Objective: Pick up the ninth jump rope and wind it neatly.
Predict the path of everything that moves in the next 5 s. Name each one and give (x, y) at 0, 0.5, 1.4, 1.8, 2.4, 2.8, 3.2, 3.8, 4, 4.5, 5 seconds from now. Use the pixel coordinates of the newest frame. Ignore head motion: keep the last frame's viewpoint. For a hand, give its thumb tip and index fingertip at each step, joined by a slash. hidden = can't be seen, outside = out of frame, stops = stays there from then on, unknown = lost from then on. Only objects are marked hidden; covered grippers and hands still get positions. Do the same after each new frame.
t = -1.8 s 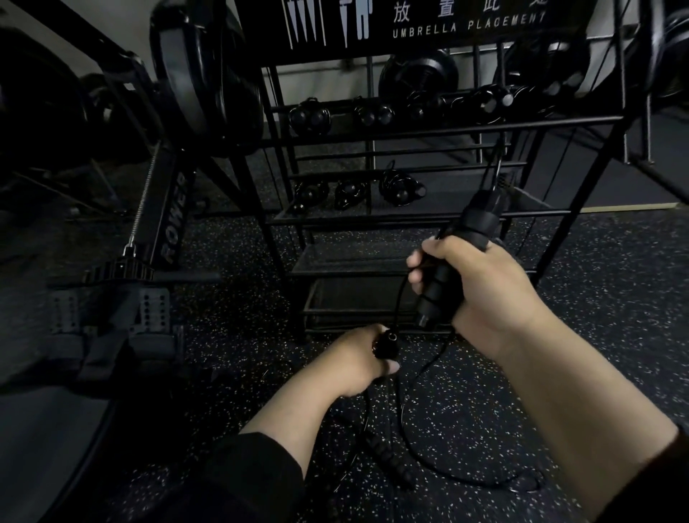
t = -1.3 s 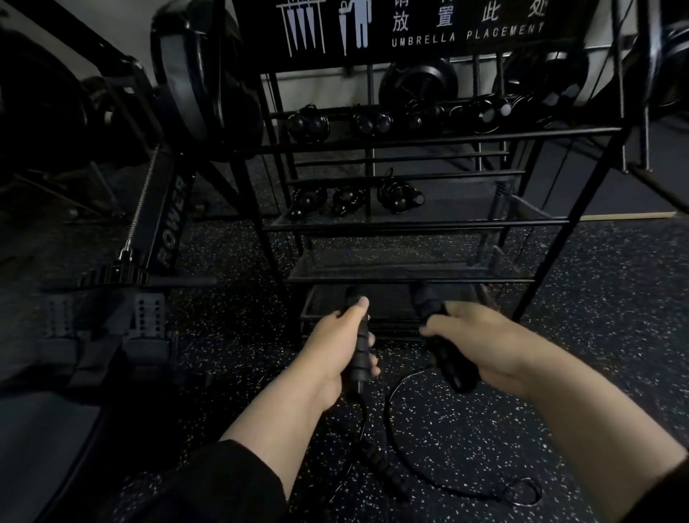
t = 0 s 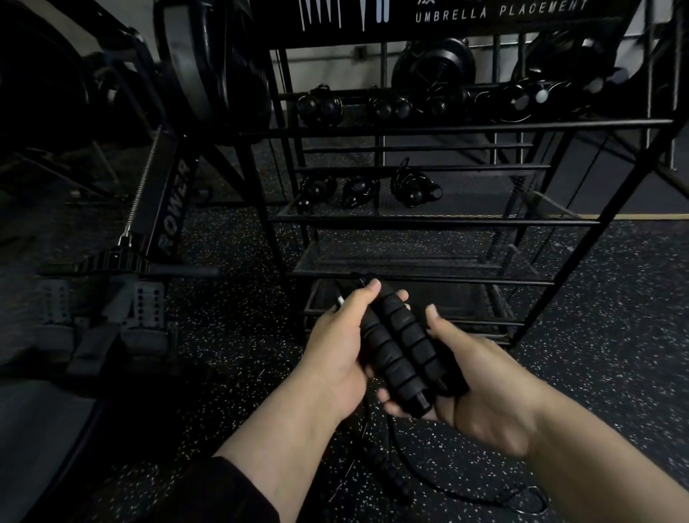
black jump rope with foam handles: (407, 350) (407, 336) (417, 309) (410, 353) (397, 389) (425, 302) (435, 295) (422, 347) (405, 378) (392, 399) (386, 388)
left hand: (386, 286)/(402, 299) (319, 246)/(345, 279) (380, 315)/(376, 337) (394, 351)/(379, 361) (423, 338)/(391, 350) (383, 300)/(389, 323) (400, 315)/(401, 347) (420, 353)/(381, 366) (423, 342)/(377, 360) (415, 342)/(410, 353) (405, 339)/(398, 353)
right hand: (417, 309)/(370, 344) (419, 309)/(369, 335) (429, 301)/(405, 299) (402, 372)/(403, 361) (436, 399)/(405, 402) (448, 302)/(424, 303) (446, 290)/(448, 311) (409, 362)/(427, 357) (400, 403)/(399, 374) (405, 418)/(411, 404) (413, 414)/(412, 367)

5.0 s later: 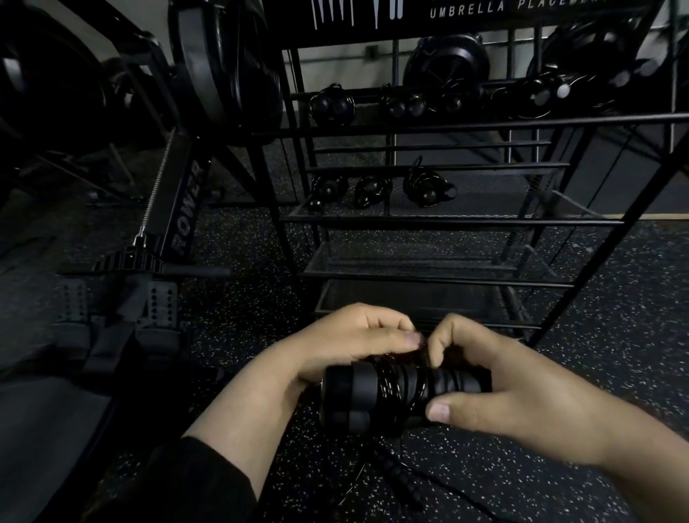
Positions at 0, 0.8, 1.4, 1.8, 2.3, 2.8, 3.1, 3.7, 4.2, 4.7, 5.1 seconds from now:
black jump rope with foam handles: (401, 394) (431, 314) (456, 286) (439, 335) (402, 394) (422, 338) (451, 288) (456, 306) (418, 386) (424, 305) (443, 287)
left hand: (419, 343)/(413, 358) (404, 317)/(393, 333) (433, 344)/(417, 364) (431, 349)/(416, 358) (403, 364)/(392, 352) (414, 312)/(419, 316) (415, 308)/(421, 331) (439, 341)/(426, 357) (420, 364)/(400, 350) (418, 312)/(438, 318) (430, 330)/(422, 354)
right hand: (430, 423)/(428, 373) (478, 311)/(442, 291) (490, 278)/(481, 282) (429, 351)/(428, 321) (418, 422)/(391, 356) (443, 366)/(446, 308) (482, 316)/(474, 265) (460, 331)/(460, 288) (437, 404)/(418, 370) (480, 329)/(448, 295) (461, 316)/(466, 284)

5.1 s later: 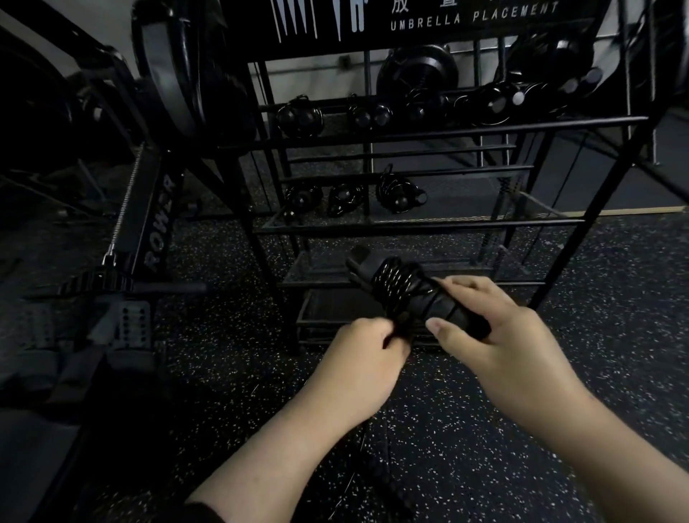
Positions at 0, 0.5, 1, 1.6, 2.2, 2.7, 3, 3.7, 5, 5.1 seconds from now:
black jump rope with foam handles: (411, 293) (393, 373) (381, 352) (418, 282) (424, 344) (426, 350) (426, 301) (420, 324) stops
left hand: (402, 336)/(395, 362) (391, 360)/(382, 356) (386, 300)/(376, 326) (399, 300)/(369, 318) (425, 346)/(432, 342) (427, 325)/(427, 316) (412, 309)/(407, 325) (412, 303)/(382, 267) (411, 303)/(385, 315) (412, 303)/(391, 315)
right hand: (430, 321)/(432, 289) (425, 392)/(399, 364) (437, 384)/(414, 346) (439, 318)/(443, 290) (411, 383)/(397, 346) (437, 313)/(429, 306) (413, 324)/(412, 273) (399, 349)/(403, 269) (381, 363)/(406, 297) (383, 360)/(405, 294)

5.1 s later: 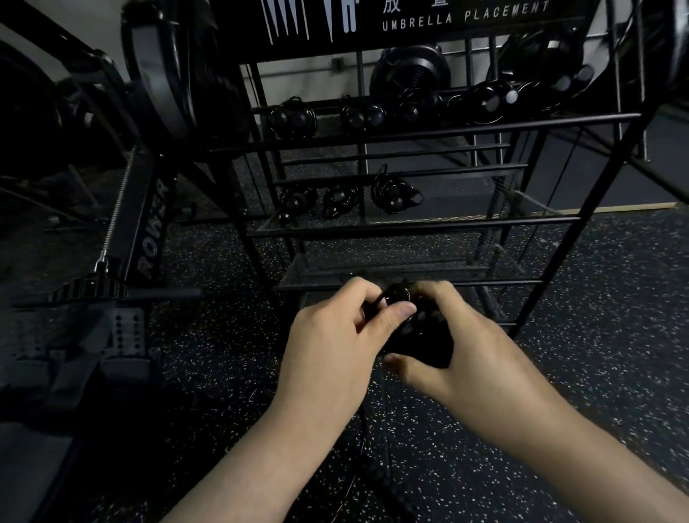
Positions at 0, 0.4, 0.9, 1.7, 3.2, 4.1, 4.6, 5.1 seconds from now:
black jump rope with foam handles: (417, 330) (412, 330) (411, 324) (407, 304) (399, 313) (405, 323) (408, 307) (403, 307)
left hand: (409, 305)/(388, 318) (419, 304)/(390, 317) (416, 304)/(389, 339) (403, 294)/(383, 327) (405, 292)/(390, 295) (417, 318)/(407, 321) (420, 308)/(375, 252) (398, 286)/(383, 257)
right hand: (381, 363)/(403, 296) (384, 340)/(400, 307) (406, 329)/(406, 317) (408, 322)/(402, 305) (399, 321)/(404, 319) (403, 319)/(405, 321) (420, 315)/(417, 328) (415, 310)/(426, 321)

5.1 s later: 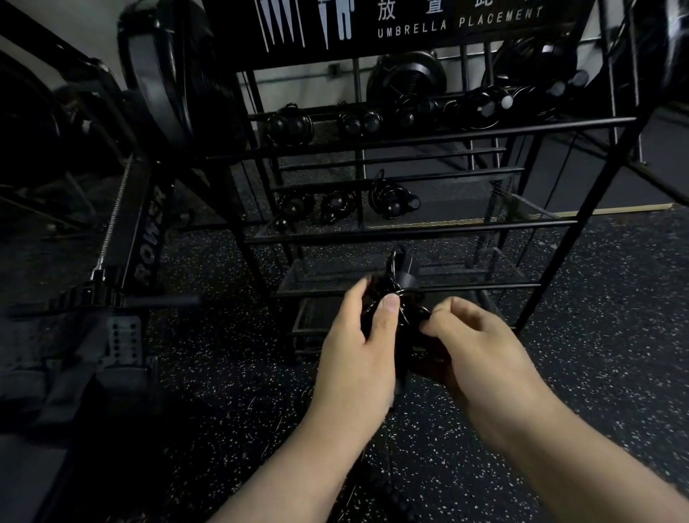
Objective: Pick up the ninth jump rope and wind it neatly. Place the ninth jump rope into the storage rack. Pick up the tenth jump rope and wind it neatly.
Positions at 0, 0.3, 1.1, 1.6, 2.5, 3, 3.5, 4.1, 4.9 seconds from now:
black jump rope with foam handles: (402, 315) (393, 320) (461, 206) (450, 197) (456, 195) stops
black jump rope with foam handles: (379, 490) (379, 490) (379, 490) (379, 490) (379, 490) (338, 489) (347, 494) (335, 459) hidden
left hand: (396, 294)/(381, 264) (409, 304)/(392, 276) (338, 265)/(347, 268) (320, 255)/(332, 260) (378, 360)/(383, 367) (331, 513)/(328, 509) outside (348, 440)/(347, 443) (311, 330)/(321, 329)
right hand: (414, 318)/(424, 329) (414, 302)/(411, 291) (469, 225)/(486, 211) (465, 191)/(467, 198) (373, 376)/(373, 380) (380, 510)/(372, 492) outside/(374, 510) (376, 425)/(384, 437) (419, 341)/(432, 387)

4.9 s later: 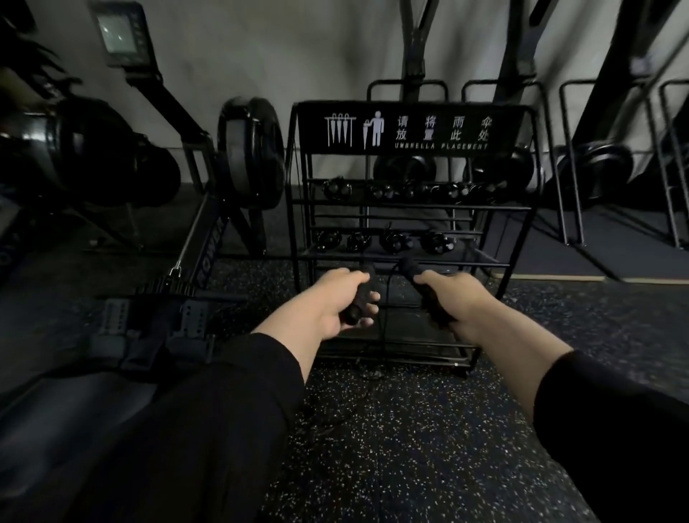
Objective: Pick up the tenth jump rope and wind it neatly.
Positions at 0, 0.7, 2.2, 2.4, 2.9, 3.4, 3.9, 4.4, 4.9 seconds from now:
black jump rope with foam handles: (398, 291) (456, 279) (416, 297) (415, 298) (421, 291) (430, 289) (443, 279) (426, 291) (429, 291)
left hand: (367, 276)/(370, 279) (368, 277)/(374, 284) (390, 285)/(392, 292) (390, 279)/(391, 292) (384, 273)/(405, 294) (421, 325)/(427, 326) (385, 308)/(374, 319) (396, 317)/(397, 326) (377, 293)/(383, 305)
right hand: (414, 279)/(418, 298) (449, 283)/(439, 283) (411, 303)/(401, 296) (412, 301)/(401, 300) (425, 293)/(400, 290) (433, 289)/(408, 290) (444, 277)/(424, 273) (425, 292)/(417, 292) (424, 290)/(418, 290)

